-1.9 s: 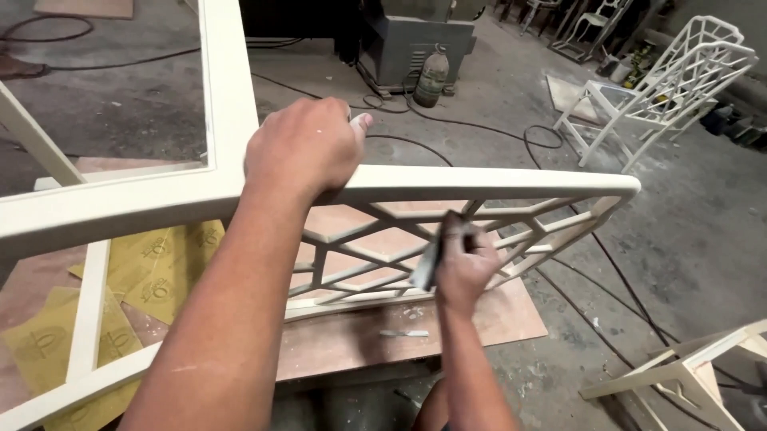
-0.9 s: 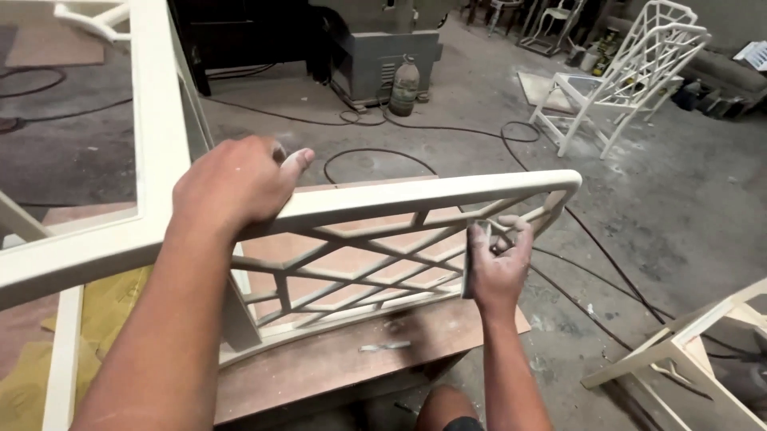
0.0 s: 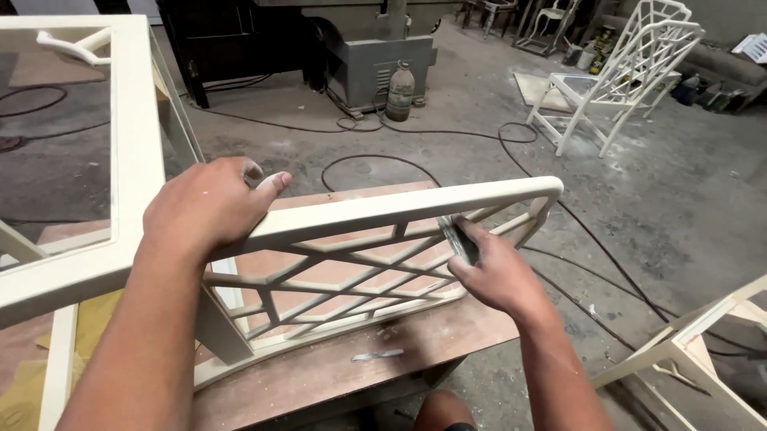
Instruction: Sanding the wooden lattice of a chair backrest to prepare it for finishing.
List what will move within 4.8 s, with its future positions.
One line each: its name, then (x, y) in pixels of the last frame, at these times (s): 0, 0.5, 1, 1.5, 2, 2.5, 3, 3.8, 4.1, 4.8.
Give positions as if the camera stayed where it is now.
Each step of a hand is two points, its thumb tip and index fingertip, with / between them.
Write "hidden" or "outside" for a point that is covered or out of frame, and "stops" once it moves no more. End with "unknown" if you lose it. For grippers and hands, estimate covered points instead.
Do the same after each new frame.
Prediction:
folded gray sandpaper: (458, 238) (468, 244) (495, 259) (465, 242) (496, 251) (475, 237) (466, 242) (459, 239) (480, 263) (464, 240)
right hand: (451, 258)/(459, 222) (460, 260)/(460, 222) (494, 275)/(479, 236) (460, 251)/(460, 219) (504, 272)/(487, 232) (484, 266)/(466, 220) (467, 262)/(465, 221) (452, 252)/(457, 227) (478, 285)/(470, 233) (459, 254)/(456, 227)

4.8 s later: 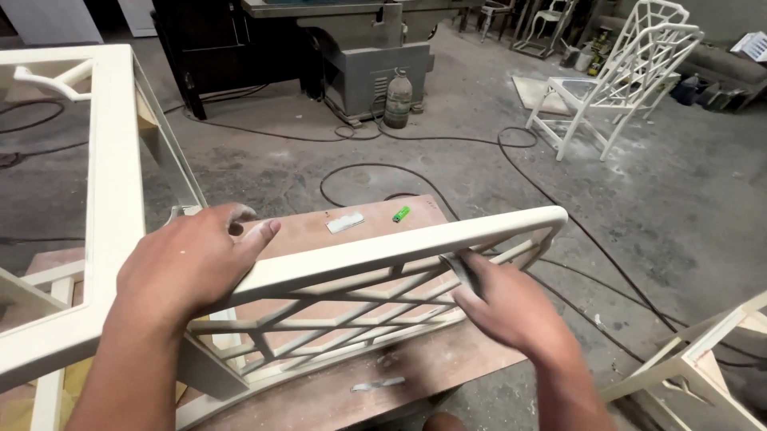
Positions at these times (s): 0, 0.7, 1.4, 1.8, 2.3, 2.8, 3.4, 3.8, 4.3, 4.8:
folded gray sandpaper: (464, 273) (469, 302) (405, 294) (456, 285) (410, 277) (392, 280) (390, 289) (407, 270) (404, 267) (395, 281)
left hand: (273, 219)/(250, 224) (274, 217)/(243, 217) (274, 218)/(247, 224) (274, 218)/(249, 227) (275, 220)/(248, 225) (257, 228)/(244, 222) (258, 237)/(250, 229) (251, 233)/(247, 221) (250, 230)/(245, 220) (242, 232)/(239, 218)
right hand: (459, 289)/(455, 258) (462, 321)/(463, 268) (389, 307)/(403, 267) (446, 293)/(449, 256) (391, 290)/(410, 256) (376, 284)/(403, 251) (374, 294)/(406, 257) (399, 279)/(408, 251) (409, 268)/(398, 253) (383, 293)/(397, 262)

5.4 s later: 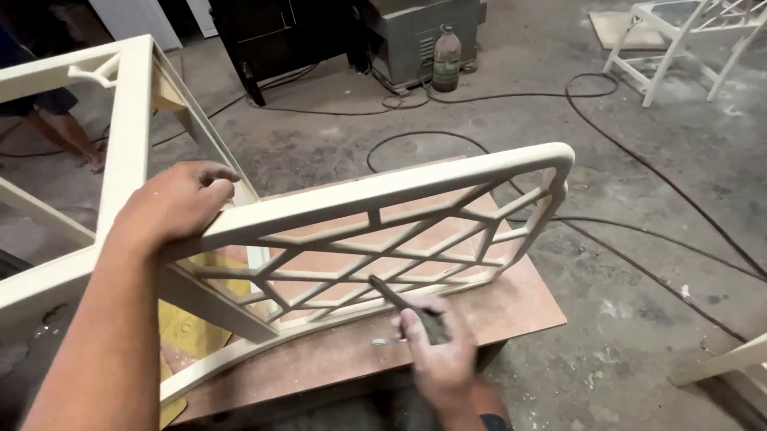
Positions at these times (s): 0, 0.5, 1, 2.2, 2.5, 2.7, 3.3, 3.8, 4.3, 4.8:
folded gray sandpaper: (410, 310) (424, 269) (371, 245) (400, 237) (394, 243) (387, 239) (398, 242) (389, 235) (461, 216) (486, 234)
right hand: (405, 315)/(412, 304) (398, 275)/(405, 286) (352, 259)/(380, 227) (384, 235)/(393, 242) (382, 237)/(391, 237) (382, 234)/(404, 225) (385, 238)/(406, 237) (385, 225)/(396, 232) (450, 213)/(463, 208) (473, 235)/(483, 207)

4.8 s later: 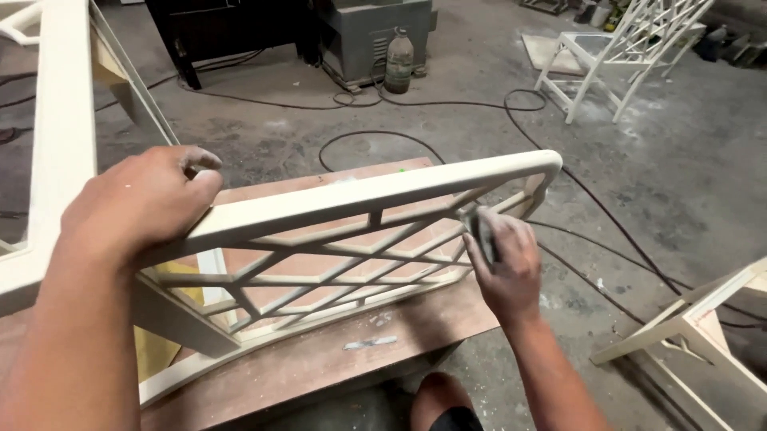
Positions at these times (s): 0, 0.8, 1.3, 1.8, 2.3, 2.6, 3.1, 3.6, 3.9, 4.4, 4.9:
folded gray sandpaper: (482, 236) (493, 202) (485, 204) (512, 193) (474, 225) (476, 211) (509, 190) (513, 189) (518, 224) (468, 225) (475, 231)
left hand: (200, 180)/(217, 171) (201, 180)/(216, 171) (194, 183)/(221, 182) (188, 184)/(222, 185) (199, 185)/(227, 183) (211, 169)/(227, 170) (203, 169)/(224, 173) (203, 173)/(224, 169) (213, 178)/(225, 173) (192, 175)/(208, 174) (187, 173)/(204, 172)
right hand: (467, 237)/(480, 210) (496, 222)/(476, 194) (469, 222)/(466, 201) (496, 217)/(491, 187) (480, 235)/(470, 223) (493, 214)/(482, 202) (489, 201)/(487, 190) (491, 211)/(496, 186) (518, 237)/(511, 205) (464, 224)/(454, 221) (484, 217)/(467, 206)

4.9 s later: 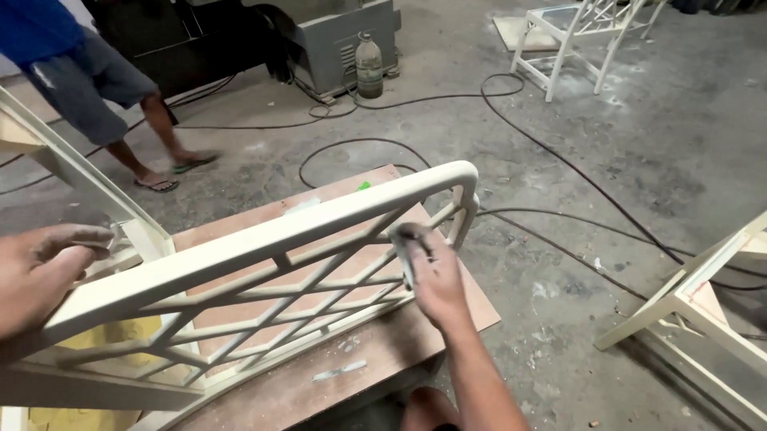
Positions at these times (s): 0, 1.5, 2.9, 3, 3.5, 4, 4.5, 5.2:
folded gray sandpaper: (406, 255) (403, 258) (393, 264) (406, 249) (408, 248) (391, 264) (396, 260) (393, 253)
left hand: (87, 246)/(114, 239) (87, 261)/(111, 244) (83, 251)/(113, 243) stops
right hand: (412, 240)/(396, 230) (396, 271)/(383, 233) (379, 268)/(385, 233) (394, 247)/(398, 224) (394, 249)/(400, 228) (377, 264)/(394, 235) (381, 266)/(399, 228) (381, 259)/(403, 222)

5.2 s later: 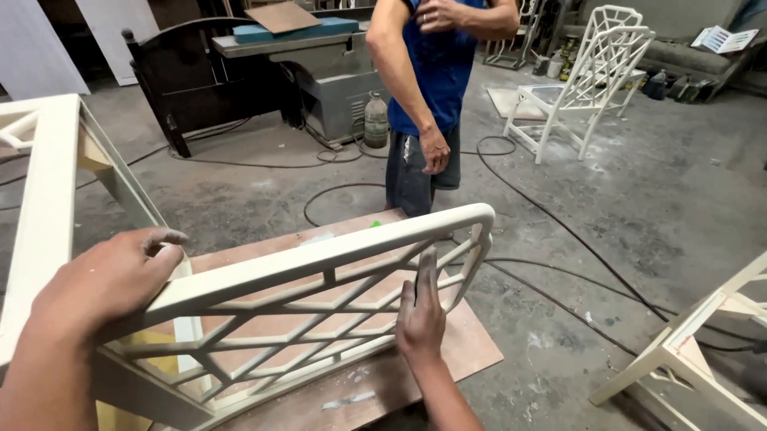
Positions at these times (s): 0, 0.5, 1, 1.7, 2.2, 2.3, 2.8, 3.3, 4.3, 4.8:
folded gray sandpaper: (418, 278) (423, 289) (421, 282) (425, 277) (425, 281) (417, 286) (427, 276) (418, 280) (476, 320) hidden
left hand: (171, 249)/(182, 245) (173, 248)/(181, 246) (166, 247)/(176, 242) (170, 249)/(180, 245) (172, 251)/(183, 246) (170, 250)/(184, 244) (170, 247)/(184, 240) (171, 250)/(184, 247) (170, 250)/(188, 243) (218, 215)/(204, 223)
right hand: (407, 283)/(428, 251) (414, 298)/(417, 262) (412, 293)/(411, 254) (421, 289)/(400, 265) (425, 295)/(397, 277) (404, 290)/(412, 260) (420, 277)/(411, 258) (411, 286)/(400, 259) (480, 331)/(465, 308) unknown

